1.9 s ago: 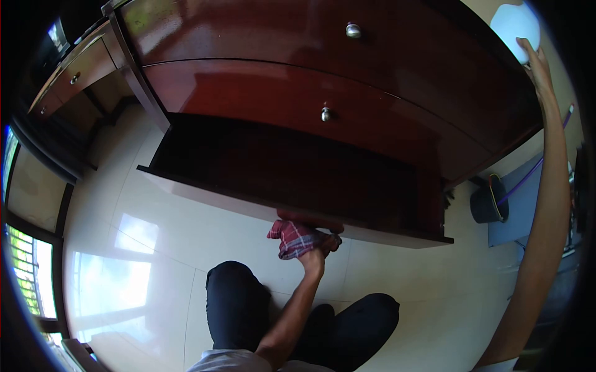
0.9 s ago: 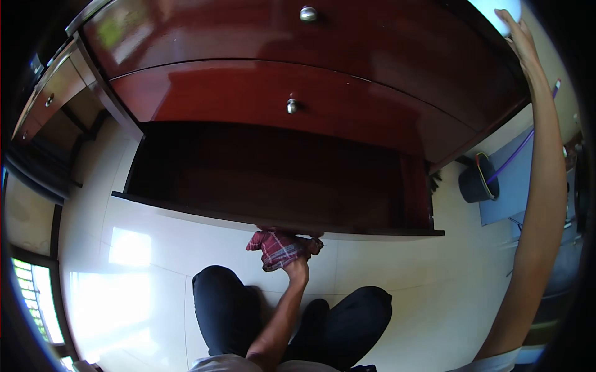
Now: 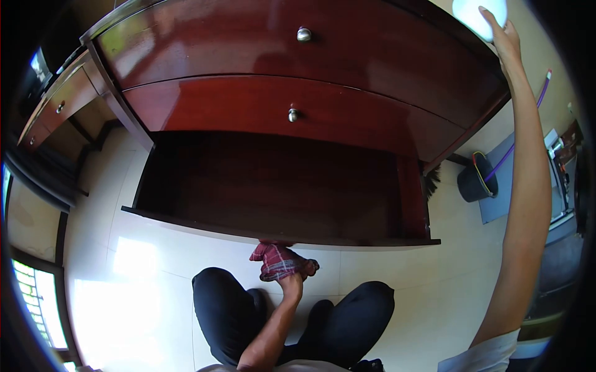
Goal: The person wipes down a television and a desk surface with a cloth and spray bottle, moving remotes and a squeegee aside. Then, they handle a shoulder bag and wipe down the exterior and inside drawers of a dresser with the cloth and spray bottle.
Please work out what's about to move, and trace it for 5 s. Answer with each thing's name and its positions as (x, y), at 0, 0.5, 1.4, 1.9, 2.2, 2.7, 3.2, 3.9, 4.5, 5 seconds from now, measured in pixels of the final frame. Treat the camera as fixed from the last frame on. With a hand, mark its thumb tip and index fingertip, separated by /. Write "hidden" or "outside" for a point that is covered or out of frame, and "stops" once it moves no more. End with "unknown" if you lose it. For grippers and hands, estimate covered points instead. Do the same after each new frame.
red plaid cloth: (281, 261) (283, 269) (186, 159) (198, 150) (196, 148) (208, 176) (144, 170) (139, 181) (179, 164) (212, 149)
white spray bottle with red trigger: (480, 16) (481, 153) (414, 217) (397, 214) (361, 198) (336, 196) (313, 199) (353, 194) (438, 244) (417, 268)
left hand: (294, 255)/(303, 261) (305, 260)/(309, 274) (176, 154)/(183, 147) (207, 167)/(206, 157) (197, 164)/(204, 153) (213, 178)/(226, 170) (135, 172)/(136, 162) (128, 181)/(129, 173) (183, 163)/(183, 157) (238, 153)/(231, 146)
right hand: (485, 12)/(492, 11) (469, 162)/(482, 153) (421, 207)/(427, 205) (401, 209)/(413, 190) (352, 193)/(362, 166) (333, 187)/(343, 163) (296, 200)/(295, 189) (342, 196)/(352, 191) (426, 224)/(424, 225) (437, 242)/(436, 233)

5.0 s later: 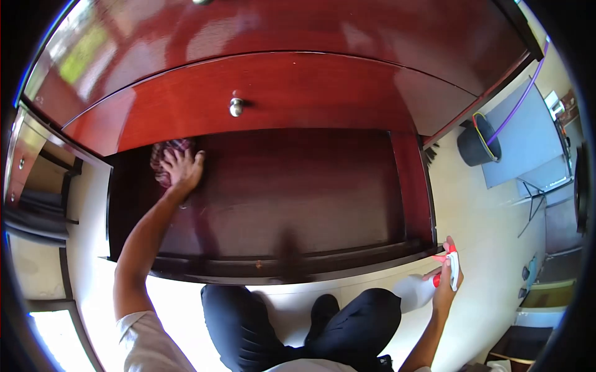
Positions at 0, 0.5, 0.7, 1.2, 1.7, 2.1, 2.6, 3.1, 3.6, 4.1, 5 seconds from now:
red plaid cloth: (171, 160) (368, 155) (376, 167) (176, 163) (180, 218) (329, 187) (348, 219) (169, 233) (144, 212) (173, 160) (386, 206)
left hand: (200, 158)/(193, 150) (393, 178)/(387, 156) (393, 203)/(392, 181) (196, 168)/(192, 156) (214, 227)/(208, 223) (360, 223)/(352, 200) (357, 252)/(358, 237) (183, 242)/(181, 249) (159, 216)/(155, 213) (215, 153)/(193, 147) (378, 238)/(388, 231)

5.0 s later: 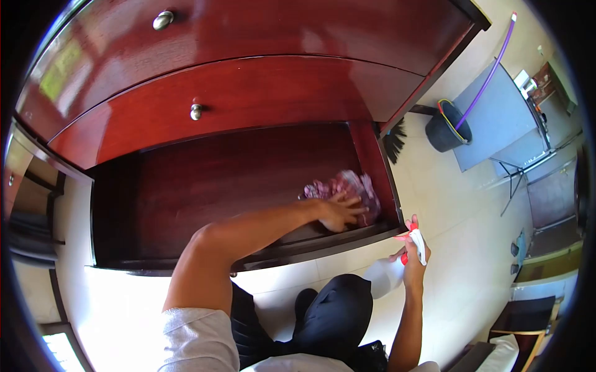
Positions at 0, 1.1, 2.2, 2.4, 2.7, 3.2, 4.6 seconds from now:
red plaid cloth: (348, 193) (139, 276) (141, 163) (149, 165) (163, 169) (176, 118) (190, 301)
white spray bottle with red trigger: (391, 270) (386, 261) (342, 238) (334, 252) (305, 261) (307, 266) (442, 245)
dark red wooden drawer with metal knob: (237, 201) (221, 204) (214, 163) (215, 155) (198, 164) (198, 164) hidden
dark red wooden drawer with metal knob: (200, 105) (200, 105) (200, 105) (200, 105) (200, 105) (204, 113) (205, 182)
left hand: (343, 225)/(353, 218) (162, 281)/(144, 266) (154, 161)/(143, 167) (154, 154)/(153, 165) (142, 153)/(156, 154) (196, 111)/(192, 125) (218, 290)/(205, 286)
right hand: (409, 239)/(406, 227) (395, 231)/(412, 211) (360, 194)/(367, 177) (351, 212)/(359, 191) (327, 227)/(330, 208) (322, 232)/(324, 212) (496, 220)/(492, 207)

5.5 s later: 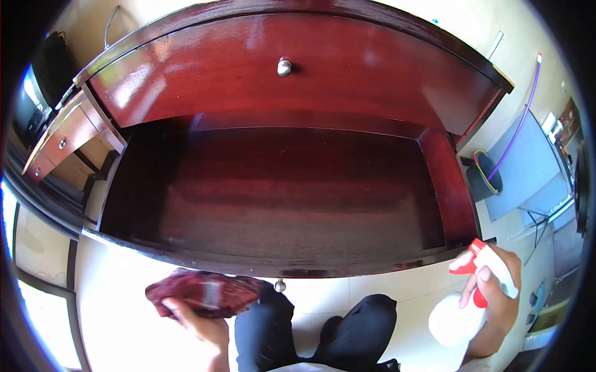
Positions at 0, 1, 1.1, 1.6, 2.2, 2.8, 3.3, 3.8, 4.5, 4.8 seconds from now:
red plaid cloth: (203, 293) (97, 295) (94, 292) (158, 196) (201, 155) (401, 164) (276, 170) (180, 209) (398, 211) (410, 210)
white spray bottle with red trigger: (463, 312) (388, 293) (385, 302) (431, 303) (467, 299) (470, 303) (461, 312) (464, 318) (469, 314) (456, 300)
left hand: (164, 303)/(169, 282) (94, 328)/(81, 304) (82, 315)/(70, 296) (156, 187)/(162, 193) (225, 148)/(212, 137) (430, 186)/(426, 166) (290, 192)/(289, 157) (200, 202)/(161, 196) (417, 249)/(409, 230) (428, 246)/(427, 230)
right hand: (485, 267)/(468, 265) (344, 219)/(337, 231) (329, 217)/(321, 222) (472, 217)/(433, 230) (518, 245)/(492, 253) (519, 249)/(494, 256) (515, 261)/(492, 265) (518, 270)/(495, 271) (520, 273)/(497, 273) (494, 271)/(472, 265)

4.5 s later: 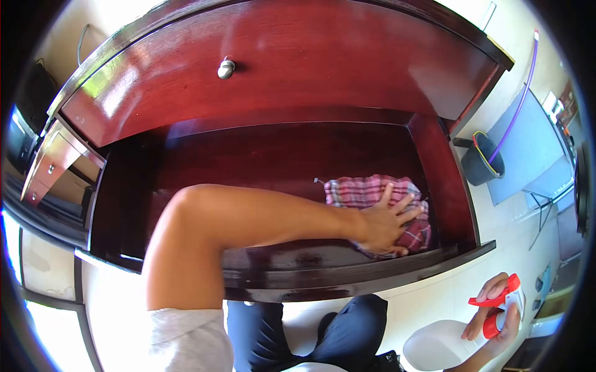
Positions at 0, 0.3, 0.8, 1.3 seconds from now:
red plaid cloth: (384, 209) (398, 207) (249, 152) (138, 164)
white spray bottle with red trigger: (453, 340) (437, 327) (410, 334) (377, 335)
left hand: (405, 253)/(398, 230) (418, 248)/(418, 228) (277, 162)/(266, 144) (133, 144)/(141, 145)
right hand: (517, 299)/(491, 294) (484, 299)/(462, 285) (458, 317)/(431, 288) (429, 330)/(395, 293)

